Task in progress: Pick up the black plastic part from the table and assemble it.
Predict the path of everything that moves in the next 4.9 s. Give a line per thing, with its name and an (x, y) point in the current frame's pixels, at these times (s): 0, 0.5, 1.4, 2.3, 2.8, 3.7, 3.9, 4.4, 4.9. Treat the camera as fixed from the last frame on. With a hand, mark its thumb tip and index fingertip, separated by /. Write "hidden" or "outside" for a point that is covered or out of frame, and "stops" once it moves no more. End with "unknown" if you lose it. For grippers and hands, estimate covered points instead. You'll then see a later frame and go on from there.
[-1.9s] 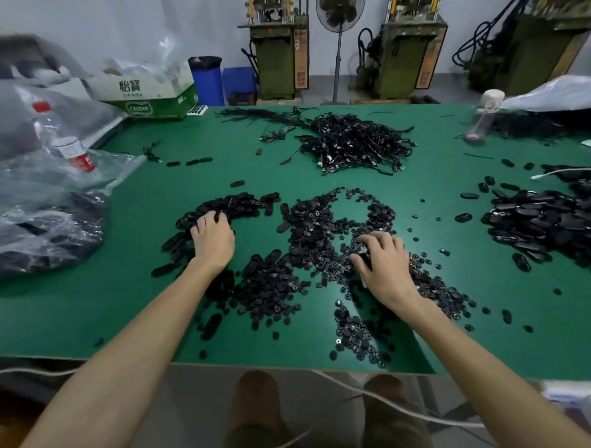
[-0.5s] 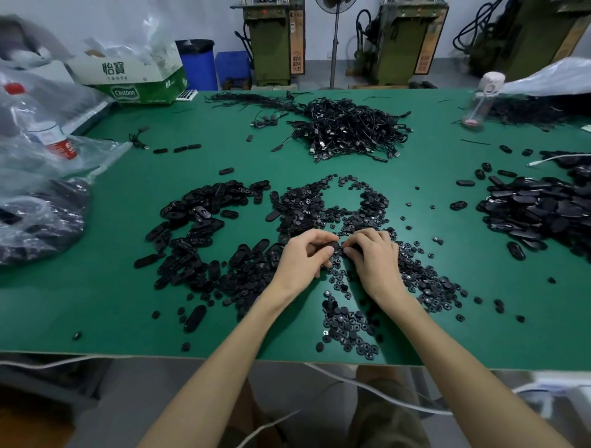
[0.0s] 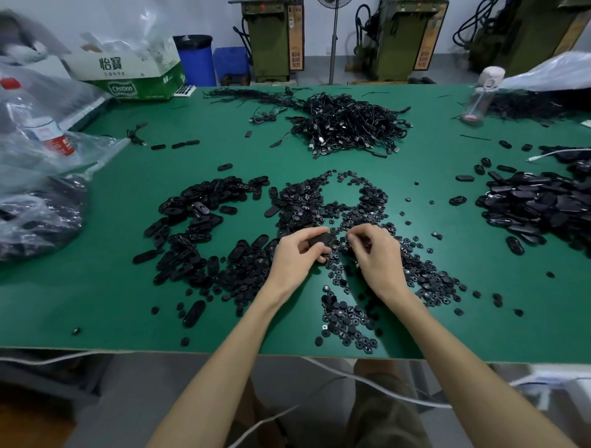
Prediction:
small round black button: (349, 239) (345, 234) (332, 238) (333, 237) (335, 236) (338, 236) (337, 237) (337, 236) (332, 240)
left hand: (319, 245)/(325, 228) (336, 251)/(326, 231) (333, 249)/(317, 231) (322, 239)/(322, 225) (318, 236)/(320, 234) (316, 233)/(318, 236) (315, 233)/(318, 235) (315, 233)/(318, 236) (319, 236)/(322, 237)
right hand: (351, 235)/(349, 233) (349, 236)/(347, 232) (333, 246)/(335, 237) (335, 242)/(336, 239) (337, 242)/(339, 230) (341, 242)/(340, 233) (342, 241)/(338, 232) (343, 239)/(338, 231) (335, 242)/(338, 237)

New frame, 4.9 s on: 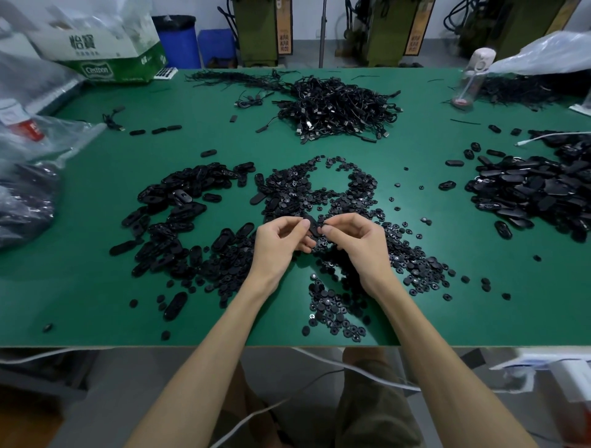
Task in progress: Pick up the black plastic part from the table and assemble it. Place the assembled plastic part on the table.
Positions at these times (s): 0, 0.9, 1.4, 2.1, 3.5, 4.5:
black oval plastic shell: (312, 225) (318, 224) (319, 226) (311, 224) (319, 227) (379, 214)
left hand: (306, 223)/(309, 224) (314, 228)/(314, 224) (317, 231)/(317, 225) (309, 225)/(313, 225) (316, 230)/(317, 226) (261, 232)/(263, 223)
right hand: (322, 229)/(326, 223) (326, 229)/(326, 228) (330, 228)/(328, 226) (325, 232)/(315, 222) (327, 231)/(322, 221) (386, 221)/(384, 210)

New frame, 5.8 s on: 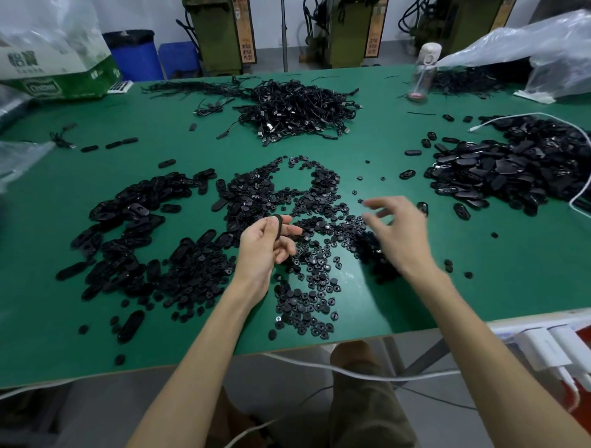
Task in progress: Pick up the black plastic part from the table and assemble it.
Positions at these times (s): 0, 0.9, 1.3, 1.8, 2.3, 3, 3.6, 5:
black oval plastic shell: (278, 226) (290, 224) (293, 225) (293, 232) (292, 233) (289, 236) (286, 217) (295, 219)
small round black button: hidden (314, 217) (313, 216) (304, 225) hidden hidden (310, 211) (303, 218)
left hand: (272, 220)/(288, 223) (291, 230)/(298, 217) (293, 229)/(299, 218) (297, 230)/(301, 225) (300, 228)/(299, 230) (299, 230)/(299, 232) (294, 222)/(286, 203) (289, 220)/(292, 215)
right hand: (365, 212)/(366, 199) (317, 221)/(317, 218) (314, 221)/(316, 217) (305, 226)/(309, 228) (305, 227)/(309, 228) (306, 228)/(304, 227) (313, 216)/(309, 207) (308, 222)/(307, 217)

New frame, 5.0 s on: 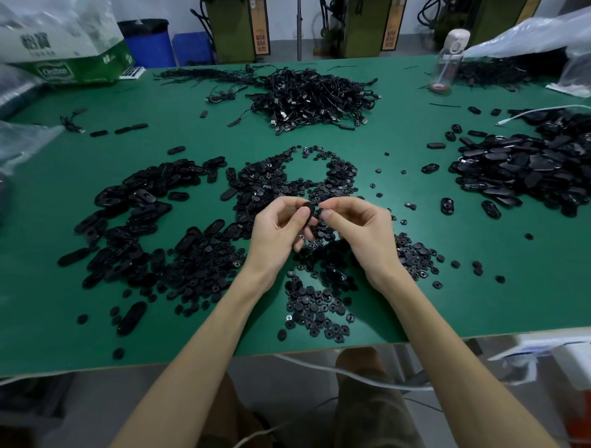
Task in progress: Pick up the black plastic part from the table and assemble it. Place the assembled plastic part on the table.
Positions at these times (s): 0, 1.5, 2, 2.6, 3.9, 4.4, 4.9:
black oval plastic shell: (309, 211) (312, 217) (319, 216) (315, 219) (316, 210) (419, 190) (419, 197)
left hand: (303, 211)/(306, 206) (306, 218)/(309, 212) (311, 219)/(312, 212) (310, 225)/(313, 218) (309, 208)/(312, 194) (168, 216)/(165, 197) (148, 214)/(144, 204)
right hand: (325, 214)/(323, 208) (321, 222)/(314, 215) (328, 214)/(321, 206) (325, 218)/(319, 210) (332, 211)/(322, 206) (409, 194)/(417, 186) (407, 203)/(405, 204)

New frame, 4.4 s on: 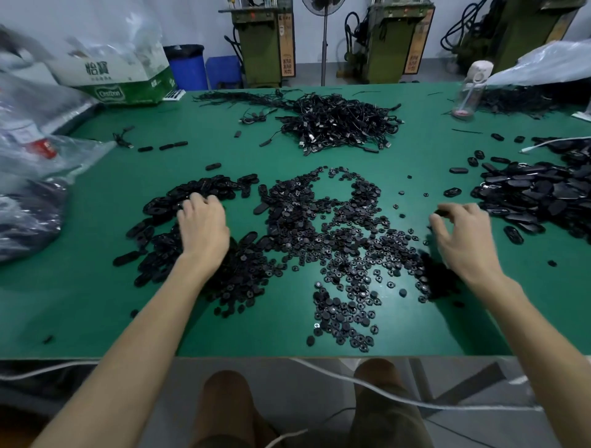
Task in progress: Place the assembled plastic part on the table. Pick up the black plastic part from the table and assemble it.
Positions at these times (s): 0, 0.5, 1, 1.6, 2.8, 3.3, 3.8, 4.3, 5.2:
black oval plastic shell: (442, 213) (442, 220) (441, 228) stops
black oval plastic shell: hidden hidden hidden hidden (324, 220) (326, 222) (327, 226) (331, 228) (339, 229)
left hand: (209, 226)/(206, 210) (190, 224)/(187, 215) (205, 213)/(203, 214) (200, 220)/(201, 219) (319, 231)/(320, 212) (325, 230)/(327, 211) (326, 222)/(324, 216) (329, 226)/(322, 224) (333, 232)/(335, 224)
right hand: (432, 216)/(440, 209) (429, 225)/(427, 226) (339, 241)/(340, 232) (334, 245)/(336, 246) (339, 243)/(334, 237) (355, 232)/(348, 226) (359, 229)/(348, 219) (357, 230)/(353, 225) (350, 234)/(350, 229)

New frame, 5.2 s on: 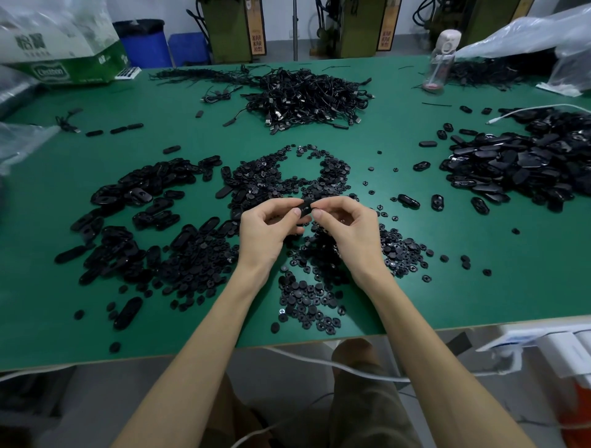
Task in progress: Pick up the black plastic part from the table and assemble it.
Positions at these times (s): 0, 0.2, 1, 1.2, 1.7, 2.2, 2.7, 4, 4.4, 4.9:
left hand: (298, 212)/(300, 203) (306, 216)/(306, 207) (307, 218)/(308, 208) (305, 219)/(305, 209) (298, 215)/(297, 206) (305, 218)/(303, 210) (302, 221)/(302, 213) (304, 219)/(304, 210) (305, 209)/(309, 199) (214, 184)/(226, 171)
right hand: (315, 213)/(314, 207) (317, 213)/(316, 207) (315, 211)/(317, 208) (315, 212)/(316, 212) (315, 210)/(312, 192) (317, 211)/(315, 204) (314, 217)/(312, 211) (316, 216)/(316, 212) (323, 210)/(321, 201) (316, 214)/(310, 207)

